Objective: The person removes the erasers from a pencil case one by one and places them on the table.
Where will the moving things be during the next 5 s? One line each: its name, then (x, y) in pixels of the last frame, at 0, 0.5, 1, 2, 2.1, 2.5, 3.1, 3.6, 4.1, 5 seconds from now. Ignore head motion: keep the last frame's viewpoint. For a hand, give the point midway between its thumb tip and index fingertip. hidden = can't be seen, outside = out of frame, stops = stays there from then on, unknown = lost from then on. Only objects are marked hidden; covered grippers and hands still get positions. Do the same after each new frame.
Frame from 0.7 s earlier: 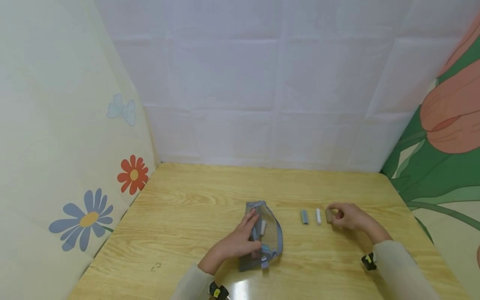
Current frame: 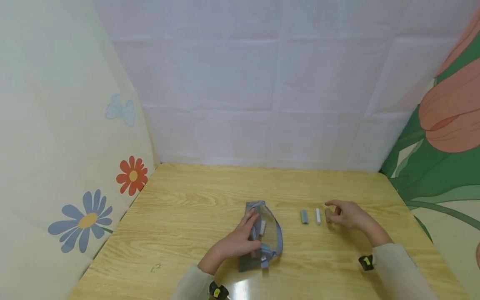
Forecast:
right hand: (319, 211) (314, 211) (305, 210) (286, 217) (285, 218) (279, 222) (272, 223) (267, 224) (262, 225) (259, 227)

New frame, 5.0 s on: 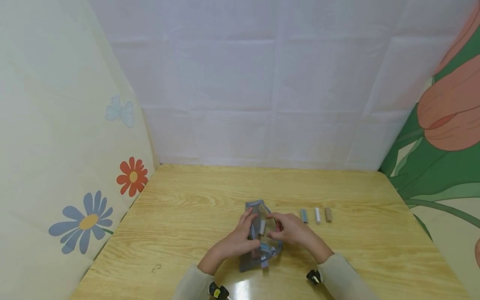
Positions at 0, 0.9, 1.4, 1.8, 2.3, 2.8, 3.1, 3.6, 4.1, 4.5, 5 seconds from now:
light gray eraser: (263, 227) (263, 227) (262, 227) (262, 227) (263, 227) (264, 227) (265, 227) (268, 225) (271, 223) (275, 223) (281, 223)
right hand: (259, 227) (254, 228) (254, 228) (254, 228) (255, 228) (257, 230) (258, 229) (261, 227) (264, 226) (267, 225) (273, 225)

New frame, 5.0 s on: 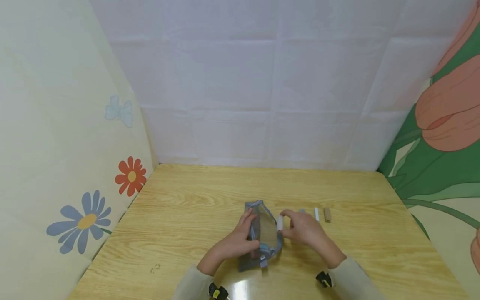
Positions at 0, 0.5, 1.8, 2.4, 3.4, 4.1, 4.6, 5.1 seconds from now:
light gray eraser: (280, 223) (285, 222) (291, 217) (290, 216) stops
right hand: (272, 224) (277, 224) (283, 219) (283, 217) (283, 217) (277, 214) (270, 214) (263, 221)

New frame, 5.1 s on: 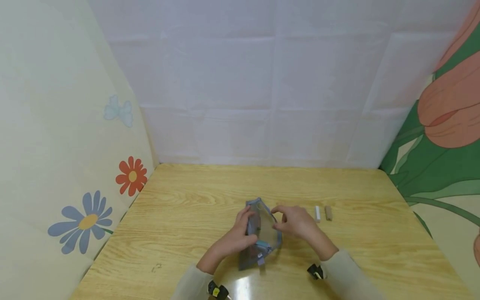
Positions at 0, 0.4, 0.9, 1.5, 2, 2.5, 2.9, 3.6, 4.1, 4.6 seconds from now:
pinkish-brown eraser: (258, 223) (258, 223) (258, 223) (258, 221) (259, 221) (260, 222) (262, 222) (266, 224) (270, 225) (277, 226)
right hand: (264, 220) (258, 224) (254, 226) (252, 223) (252, 222) (253, 227) (254, 228) (258, 228) (261, 227) (267, 228)

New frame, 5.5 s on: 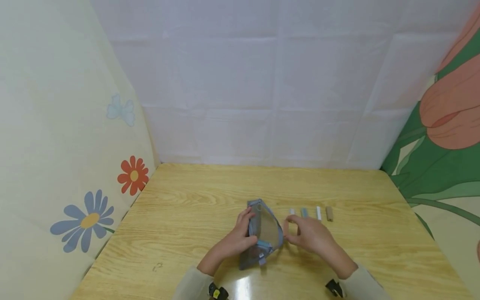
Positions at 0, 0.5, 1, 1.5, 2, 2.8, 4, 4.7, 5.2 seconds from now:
pinkish-brown eraser: (286, 228) (289, 231) (292, 233) (292, 235) (292, 238) (292, 239) (292, 245) hidden hidden
right hand: (277, 230) (281, 231) (284, 233) (284, 236) (283, 238) (284, 241) (277, 231) (264, 228) (257, 229)

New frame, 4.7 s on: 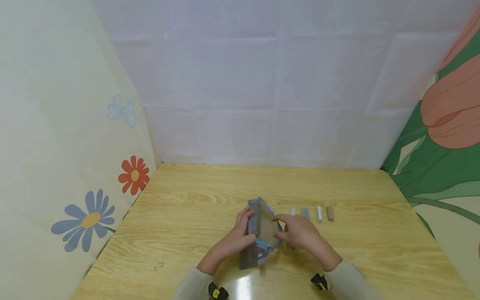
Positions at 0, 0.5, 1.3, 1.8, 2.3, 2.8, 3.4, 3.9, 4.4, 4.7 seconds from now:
right hand: (264, 228) (258, 229) (250, 227) (250, 228) (250, 229) (251, 230) (252, 228) (254, 228) stops

